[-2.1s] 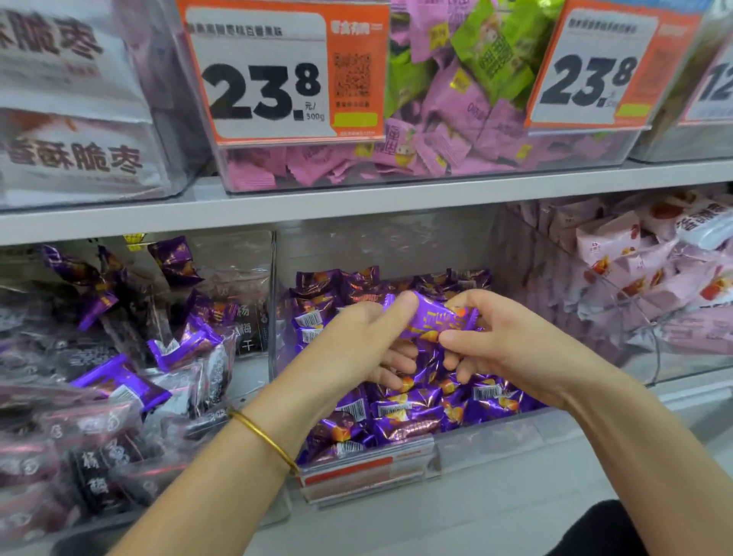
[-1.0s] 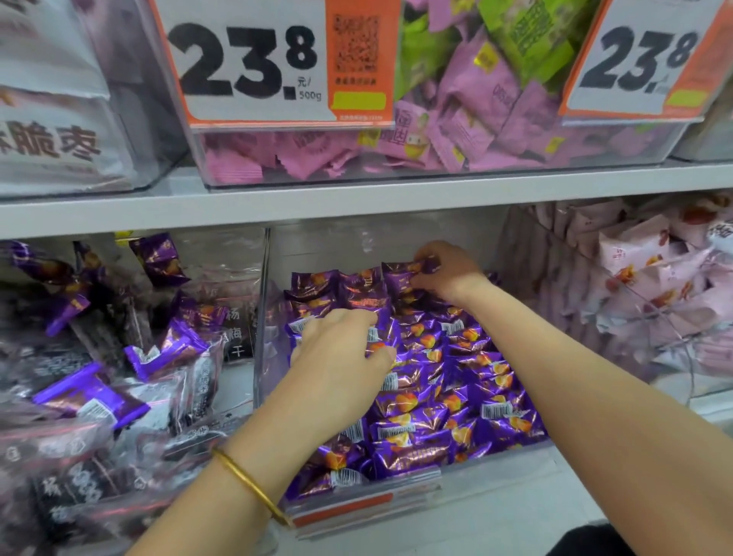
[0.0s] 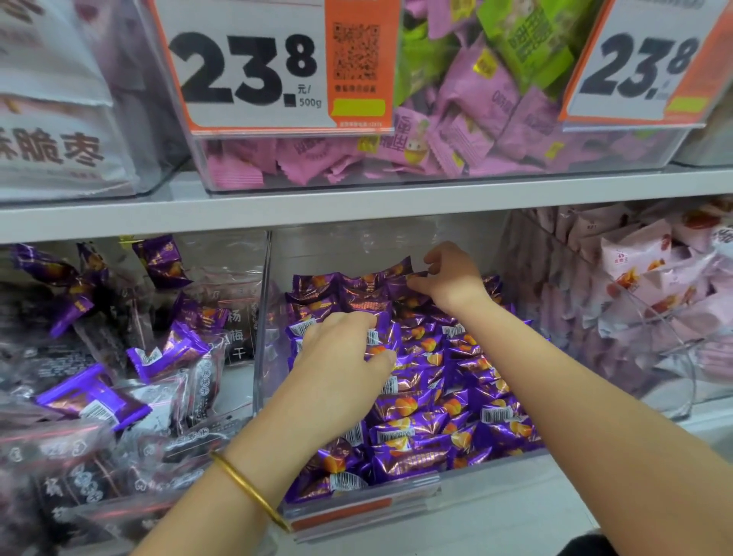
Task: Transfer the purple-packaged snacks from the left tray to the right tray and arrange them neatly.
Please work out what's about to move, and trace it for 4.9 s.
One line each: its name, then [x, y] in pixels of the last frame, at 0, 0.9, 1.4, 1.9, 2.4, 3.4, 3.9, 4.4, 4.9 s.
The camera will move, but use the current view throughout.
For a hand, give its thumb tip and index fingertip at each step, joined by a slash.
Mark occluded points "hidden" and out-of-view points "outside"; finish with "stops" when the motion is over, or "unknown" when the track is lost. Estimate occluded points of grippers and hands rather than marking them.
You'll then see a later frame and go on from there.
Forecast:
purple snack packet: [167, 352] [175, 326] [178, 314] [78, 351] outside outside outside outside outside
purple snack packet: [93, 400] [93, 400] [93, 400] [93, 400] [93, 400] [93, 400] [93, 400] [93, 319] outside
purple snack packet: [161, 263] [161, 263] [161, 263] [161, 263] [151, 265] [31, 345] outside outside hidden
purple snack packet: [199, 316] [179, 313] hidden hidden hidden hidden hidden hidden hidden
purple snack packet: [70, 312] [70, 312] [70, 312] [70, 312] [70, 312] hidden hidden hidden [68, 273]
left hand: [388, 336]/[375, 295] [46, 358]/[54, 309] [50, 354]/[58, 304] [75, 354]/[96, 313] outside [6, 422]/outside outside outside outside
right hand: [408, 275]/[425, 257] [157, 362]/[167, 331] [164, 350]/[182, 316] [111, 410]/[96, 329] [143, 265]/[156, 276] [79, 328]/[20, 335] [120, 357]/[106, 369] [74, 330]/[96, 310] [48, 288]/[55, 292]

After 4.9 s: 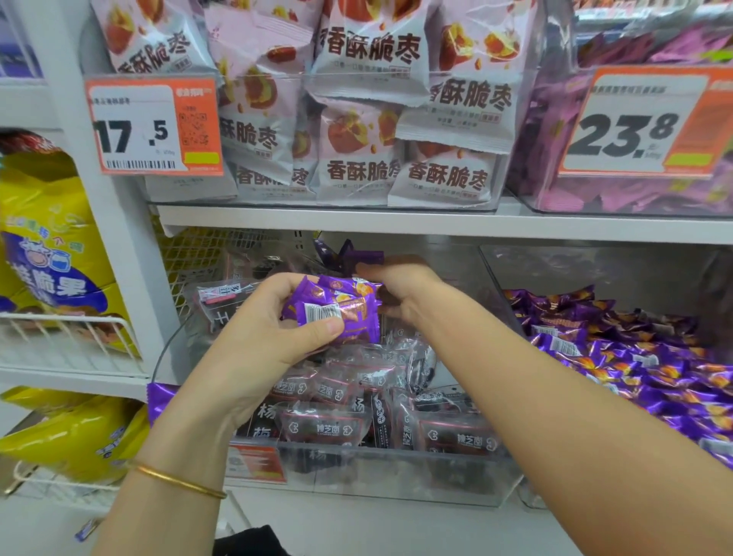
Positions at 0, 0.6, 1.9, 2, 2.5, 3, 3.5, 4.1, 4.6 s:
purple snack packet: [336, 315] [543, 305] [593, 285] [594, 285] [594, 288] [596, 292] [599, 297] [619, 316] [624, 323]
purple snack packet: [347, 287] [559, 278] [611, 260] [612, 261] [612, 263] [614, 267] [624, 274] [640, 294] [631, 292]
purple snack packet: [362, 259] [667, 329] [615, 327] [615, 327] [616, 326] [617, 323] hidden hidden hidden
left hand: [342, 327]/[334, 289] [559, 324]/[531, 279] [612, 294]/[587, 258] [612, 293]/[587, 258] [612, 295]/[586, 263] [626, 306]/[590, 270] [620, 302]/[599, 267] [637, 315]/[619, 260] [630, 334]/[603, 257]
right hand: [351, 268]/[359, 271] [651, 330]/[645, 311] [604, 341]/[607, 316] [604, 338]/[618, 310] [603, 335]/[622, 308] [618, 330]/[631, 306] [618, 311]/[613, 259] [621, 342]/[619, 291] [625, 346]/[625, 299]

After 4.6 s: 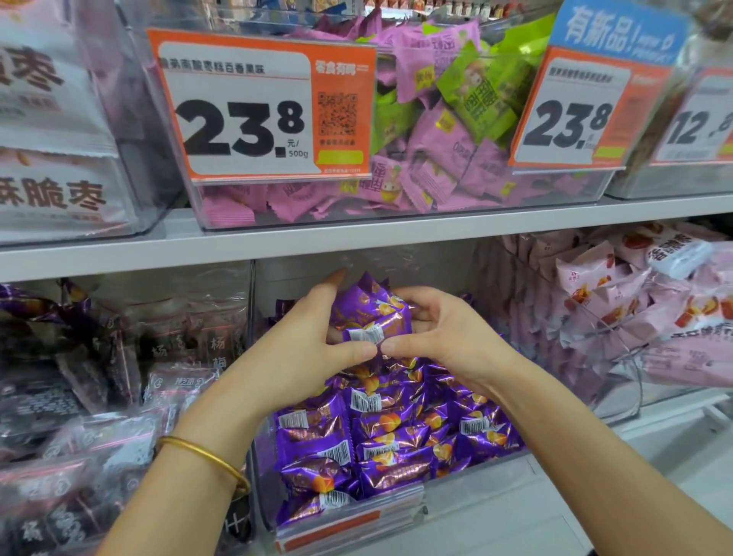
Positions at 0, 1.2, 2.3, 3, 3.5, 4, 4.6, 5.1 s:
purple snack packet: [376, 329] [411, 349] [409, 356] [423, 348] [423, 332] [414, 350] [405, 355] [402, 364]
left hand: [375, 343]/[353, 260] [342, 313]/[333, 261] [306, 295]/[312, 263] [323, 317]/[331, 290] stops
right hand: [381, 352]/[378, 302] [411, 358]/[402, 316] [403, 375]/[402, 338] [418, 364]/[413, 335] [416, 344]/[416, 316] [405, 359]/[408, 331] [412, 357]/[421, 334] [405, 358]/[420, 326]

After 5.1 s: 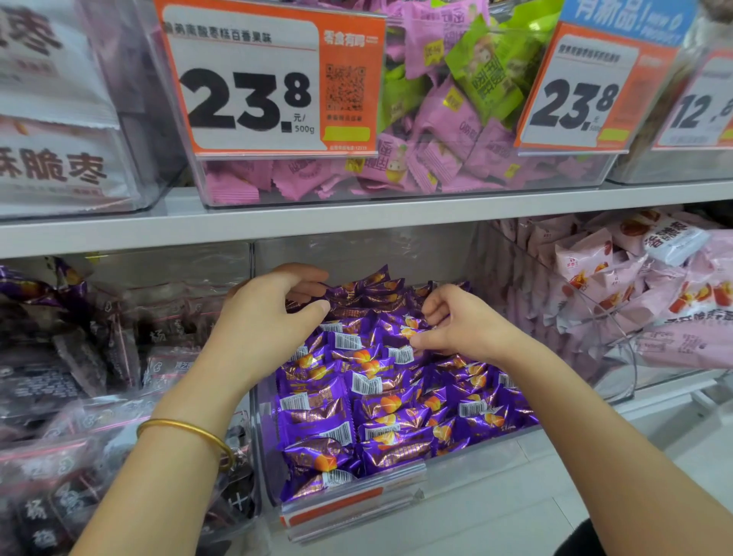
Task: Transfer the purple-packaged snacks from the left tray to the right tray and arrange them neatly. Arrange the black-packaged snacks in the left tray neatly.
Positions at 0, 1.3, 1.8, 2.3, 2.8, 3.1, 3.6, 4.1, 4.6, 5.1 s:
left hand: [324, 303]/[332, 276] [325, 302]/[331, 274] [281, 300]/[293, 273] outside outside outside outside outside outside outside
right hand: [405, 343]/[420, 312] [404, 348]/[399, 314] [376, 323]/[375, 307] outside outside outside outside outside outside outside

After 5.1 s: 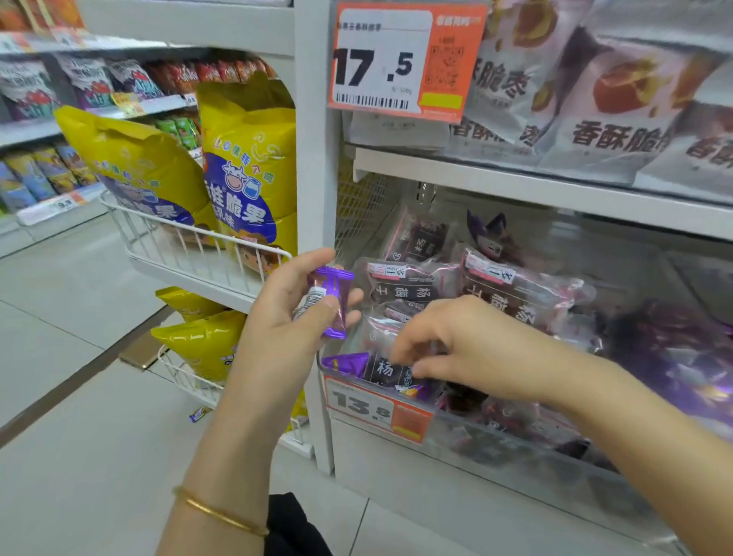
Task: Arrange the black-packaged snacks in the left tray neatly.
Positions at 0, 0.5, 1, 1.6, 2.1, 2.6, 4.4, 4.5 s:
purple snack packet: [325, 300] [338, 304] [310, 281] [293, 278] [348, 292] [360, 296] [444, 291] [461, 300]
purple snack packet: [415, 390] [403, 313] [377, 291] [353, 287] [432, 256] [456, 244] [644, 234] [668, 243]
purple snack packet: [346, 365] [346, 365] [346, 365] [398, 324] [461, 284] [453, 298] [538, 299] [562, 309]
purple snack packet: [479, 230] [479, 230] [479, 230] [479, 230] [479, 230] [479, 230] [551, 264] [574, 273]
left hand: [329, 301]/[339, 251] [350, 286]/[357, 253] [358, 284]/[326, 228] [336, 270]/[295, 224] [395, 296]/[399, 253] [407, 298]/[416, 259] [520, 302]/[499, 245] [545, 315]/[528, 257]
right hand: [405, 367]/[381, 355] [406, 319]/[419, 322] [396, 286]/[382, 302] [389, 333]/[376, 322] [453, 277]/[448, 266] [449, 291]/[445, 278] [585, 245]/[578, 255] [612, 267]/[577, 256]

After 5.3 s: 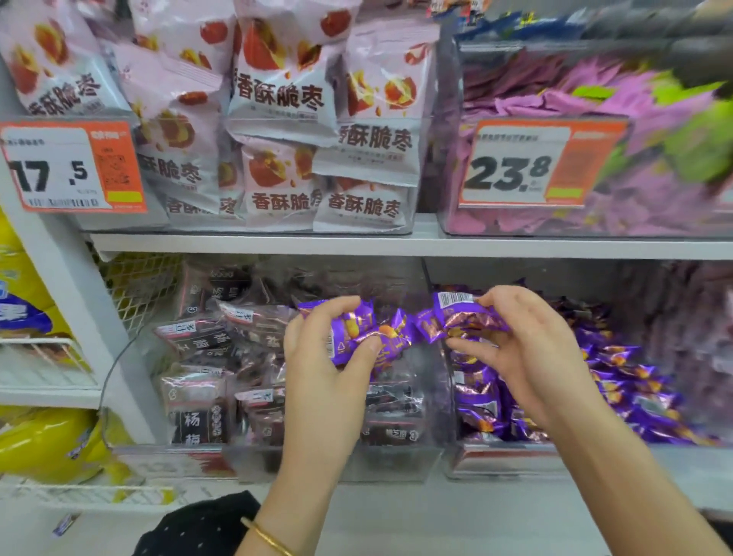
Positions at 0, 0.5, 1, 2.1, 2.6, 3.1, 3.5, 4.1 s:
purple snack packet: [341, 330] [505, 300] [503, 298] [510, 312] [543, 322] [589, 361] [584, 370] [594, 383]
purple snack packet: [391, 337] [550, 323] [544, 319] [552, 337] [580, 355] [616, 379] [611, 392] [596, 404]
purple snack packet: [460, 313] [634, 342] [576, 373] [572, 380] hidden hidden hidden hidden
purple snack packet: [435, 326] [589, 337] [544, 352] [544, 352] hidden hidden hidden hidden
left hand: [375, 338]/[371, 301] [533, 318]/[509, 266] [530, 307]/[510, 271] [536, 322]/[515, 276] [559, 320]/[528, 285] [612, 366]/[615, 343] [597, 371]/[600, 352] [621, 389]/[606, 379]
right hand: [483, 294]/[479, 305] [628, 339]/[645, 316] [567, 371]/[563, 333] [570, 374]/[587, 365] [571, 358]/[564, 308] [618, 397]/[632, 381] [613, 403]/[644, 400] [600, 405]/[622, 405]

